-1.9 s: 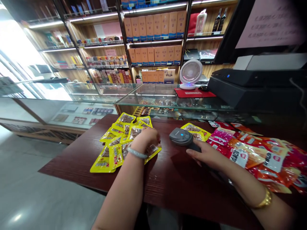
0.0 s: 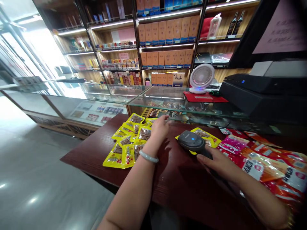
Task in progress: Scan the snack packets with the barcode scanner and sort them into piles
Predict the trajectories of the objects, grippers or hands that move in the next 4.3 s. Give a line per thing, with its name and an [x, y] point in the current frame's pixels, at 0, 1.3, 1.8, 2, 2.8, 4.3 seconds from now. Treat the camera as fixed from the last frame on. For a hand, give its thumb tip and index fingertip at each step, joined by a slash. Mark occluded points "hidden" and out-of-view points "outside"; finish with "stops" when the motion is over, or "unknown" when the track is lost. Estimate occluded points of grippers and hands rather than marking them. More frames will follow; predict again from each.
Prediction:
black handheld barcode scanner: [193, 144] [190, 168] [182, 166] [187, 166] [176, 172] [177, 177]
yellow snack packet: hidden [160, 153] [162, 153] [176, 146] [183, 146] [183, 146]
yellow snack packet: [143, 134] [143, 134] [143, 134] [143, 134] [159, 151] [199, 159]
yellow snack packet: hidden [129, 141] [129, 141] [129, 141] [129, 141] [139, 166]
left hand: [171, 123]/[170, 119] [156, 152]/[152, 152] [156, 154]/[153, 152] [167, 156]/[166, 147] [150, 152]/[143, 155] [134, 179]/[138, 168]
right hand: [194, 156]/[190, 152] [186, 180]/[182, 171] [178, 179]/[174, 182] [185, 178]/[178, 179] [170, 188]/[169, 181] [171, 192]/[171, 189]

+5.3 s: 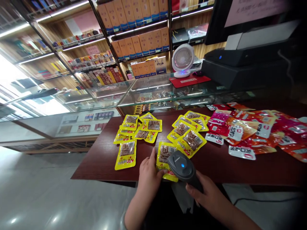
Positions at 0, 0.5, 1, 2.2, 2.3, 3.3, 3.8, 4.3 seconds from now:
black handheld barcode scanner: [183, 168] [187, 164] [193, 153] [178, 156] [178, 155] [186, 144] [190, 139] [190, 140]
yellow snack packet: [166, 160] [164, 154] hidden [192, 132] [192, 132] [192, 132] [192, 132] hidden
yellow snack packet: [145, 135] [145, 135] [145, 135] [146, 148] [150, 151] [210, 143] stops
yellow snack packet: [152, 125] [152, 125] [152, 125] [152, 125] [152, 125] [162, 125] [169, 130] [185, 151]
left hand: [161, 169]/[156, 150] [160, 164]/[157, 161] unknown
right hand: [184, 184]/[183, 180] [188, 181]/[191, 186] [193, 166]/[198, 174] [178, 170]/[182, 175] [179, 170]/[183, 175] unknown

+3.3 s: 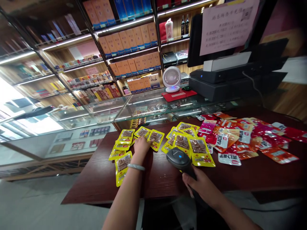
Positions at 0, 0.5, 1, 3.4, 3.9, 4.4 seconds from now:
black handheld barcode scanner: [177, 155] [180, 150] [181, 151] [157, 169] [151, 163] [144, 159]
yellow snack packet: [123, 167] [123, 167] [123, 167] [129, 168] [142, 163] [159, 156]
yellow snack packet: [155, 139] [159, 143] [174, 163] stops
left hand: [152, 139]/[146, 141] [152, 146]/[147, 147] [163, 136]/[161, 132] [131, 170]/[123, 170] [146, 164]/[141, 163] unknown

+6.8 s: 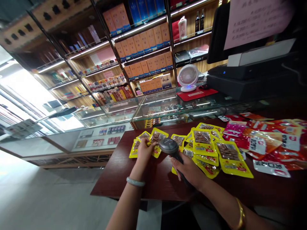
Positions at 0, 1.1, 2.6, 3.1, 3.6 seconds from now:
black handheld barcode scanner: [170, 148] [172, 152] [177, 150] [173, 157] [178, 153]
yellow snack packet: [157, 139] [185, 149] [185, 149] hidden hidden
yellow snack packet: [144, 137] [158, 141] [164, 138] [180, 144] [180, 144]
yellow snack packet: [135, 149] [135, 149] [135, 149] [139, 147] [157, 148]
left hand: [155, 144]/[151, 142] [156, 149]/[150, 138] [164, 144]/[160, 142] [138, 150]/[130, 150] [156, 151]/[150, 149]
right hand: [170, 157]/[172, 161] [172, 161]/[171, 159] [177, 160]/[176, 160] [174, 168]/[175, 169] [177, 165]/[178, 165]

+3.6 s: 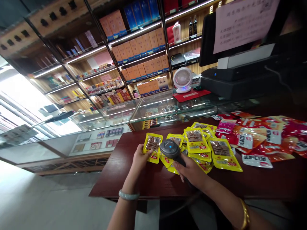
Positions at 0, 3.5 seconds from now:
yellow snack packet: [153, 147] [139, 146]
left hand: [152, 151]/[146, 149] [164, 158]/[159, 150]

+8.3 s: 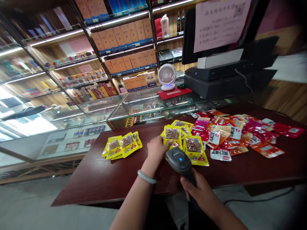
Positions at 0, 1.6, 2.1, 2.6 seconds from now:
black handheld barcode scanner: [180, 162] [179, 163] [184, 162] [171, 169]
yellow snack packet: [172, 136] [117, 147] [117, 147] hidden
yellow snack packet: hidden [175, 135] [167, 142] [135, 142]
left hand: [169, 141]/[164, 143] [167, 139]/[162, 141] [155, 138]/[154, 141] [123, 145]/[122, 147]
right hand: [179, 176]/[178, 177] [180, 177]/[178, 178] [184, 174]/[180, 172] [171, 183]/[168, 175]

